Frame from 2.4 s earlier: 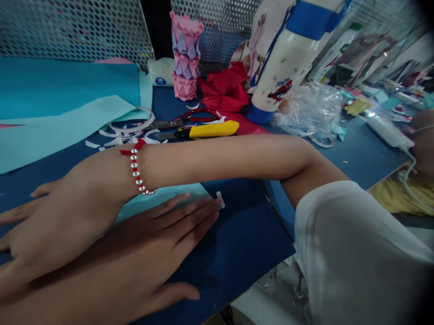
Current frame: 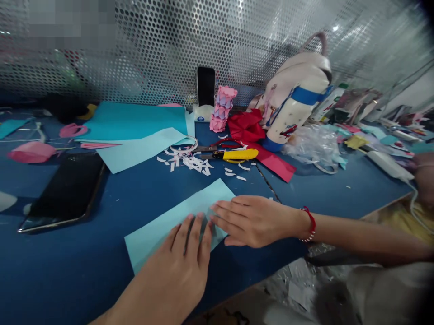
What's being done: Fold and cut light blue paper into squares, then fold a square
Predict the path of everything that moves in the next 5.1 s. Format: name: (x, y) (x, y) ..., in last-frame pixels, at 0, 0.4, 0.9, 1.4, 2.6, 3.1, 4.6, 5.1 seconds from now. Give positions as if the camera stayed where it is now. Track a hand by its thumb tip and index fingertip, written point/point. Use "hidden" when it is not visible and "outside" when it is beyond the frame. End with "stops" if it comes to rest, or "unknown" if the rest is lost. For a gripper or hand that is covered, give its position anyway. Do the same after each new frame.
folded light blue paper sheet: (182, 226) (179, 232) (180, 230) (151, 183) (182, 169) (160, 149) (161, 161) (68, 150)
left hand: (199, 256)/(210, 228) (215, 310)/(210, 268) outside/(205, 290) outside/(139, 153) (109, 129)/(137, 126) (122, 136)/(123, 140) (98, 187)/(115, 166) (157, 189)/(148, 172)
right hand: (218, 246)/(212, 218) (216, 240)/(208, 225) (217, 241)/(204, 231) (211, 174)/(209, 179) (197, 168)/(223, 168) (212, 175)/(215, 177) (235, 161)/(218, 172) (214, 139)/(199, 145)

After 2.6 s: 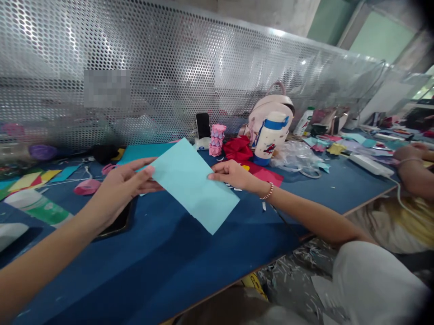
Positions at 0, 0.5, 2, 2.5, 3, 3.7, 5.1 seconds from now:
folded light blue paper sheet: (193, 183) (177, 173) (180, 179) (130, 179) (125, 182) (107, 185) (138, 159)
left hand: (159, 164)/(163, 161) (154, 168)/(153, 170) (146, 198)/(152, 187) (178, 199)/(169, 190) (169, 205)/(162, 189) (166, 199)/(160, 197) (179, 188)/(168, 179)
right hand: (203, 181)/(220, 181) (213, 186)/(216, 189) (225, 174)/(217, 183) (212, 162)/(203, 168) unknown

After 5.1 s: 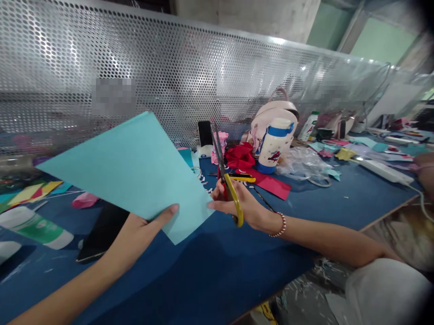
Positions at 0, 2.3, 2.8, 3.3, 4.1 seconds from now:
folded light blue paper sheet: (136, 173) (157, 193) (170, 201) (185, 209) (188, 207)
scissors with yellow and red handles: (224, 176) (218, 215) (218, 213) (238, 178) (234, 179)
left hand: (179, 203)/(168, 192) (175, 184)/(177, 180) unknown
right hand: (202, 214)/(222, 194) (214, 231)/(210, 232) (214, 231)/(209, 231) (209, 210)/(227, 194) (209, 207)/(225, 194)

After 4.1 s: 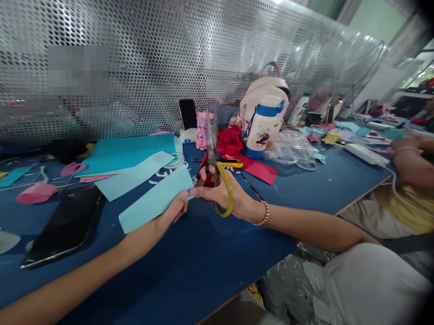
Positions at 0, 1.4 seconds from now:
folded light blue paper sheet: (157, 199) (164, 182)
left hand: (187, 192)/(174, 218) (173, 177)/(167, 212)
right hand: (181, 198)/(204, 182) (185, 186)/(209, 172)

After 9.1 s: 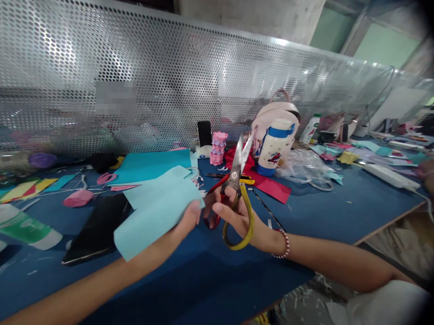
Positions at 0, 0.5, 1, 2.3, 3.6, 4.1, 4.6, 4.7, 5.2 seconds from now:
folded light blue paper sheet: hidden (198, 193) (190, 201) (99, 210) (111, 215) (117, 205) (123, 207) (123, 208) (122, 203)
scissors with yellow and red handles: (235, 181) (243, 169) (232, 172) (213, 192) (211, 196) (216, 203) (218, 209) stops
right hand: (208, 205)/(220, 206) (211, 189)/(231, 183) (203, 200)/(219, 190) (216, 209)/(222, 189) (216, 211)/(224, 198) (212, 219)/(232, 218) (215, 228)/(225, 239) (214, 230)/(223, 237) (221, 244)/(222, 236)

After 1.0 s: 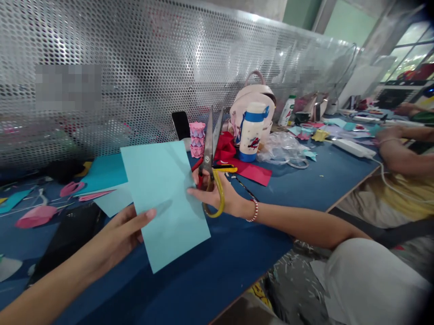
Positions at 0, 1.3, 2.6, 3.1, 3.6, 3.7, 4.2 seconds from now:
folded light blue paper sheet: (166, 200) (50, 230) (70, 233) (77, 220) (85, 221) (86, 221) (83, 216)
scissors with yellow and red handles: (208, 164) (191, 187) (188, 192) (191, 198) (196, 204) stops
left hand: (163, 204)/(166, 208) (134, 226)/(115, 209) (138, 240)/(119, 219) (132, 238)/(106, 207) (122, 229)/(101, 210) (122, 229)/(104, 211) (126, 223)/(93, 205)
right hand: (178, 198)/(197, 184) (196, 204)/(201, 183) (194, 207)/(203, 192) (186, 217)/(211, 211) (191, 225)/(206, 232) (191, 227)/(205, 231) (197, 241)/(203, 230)

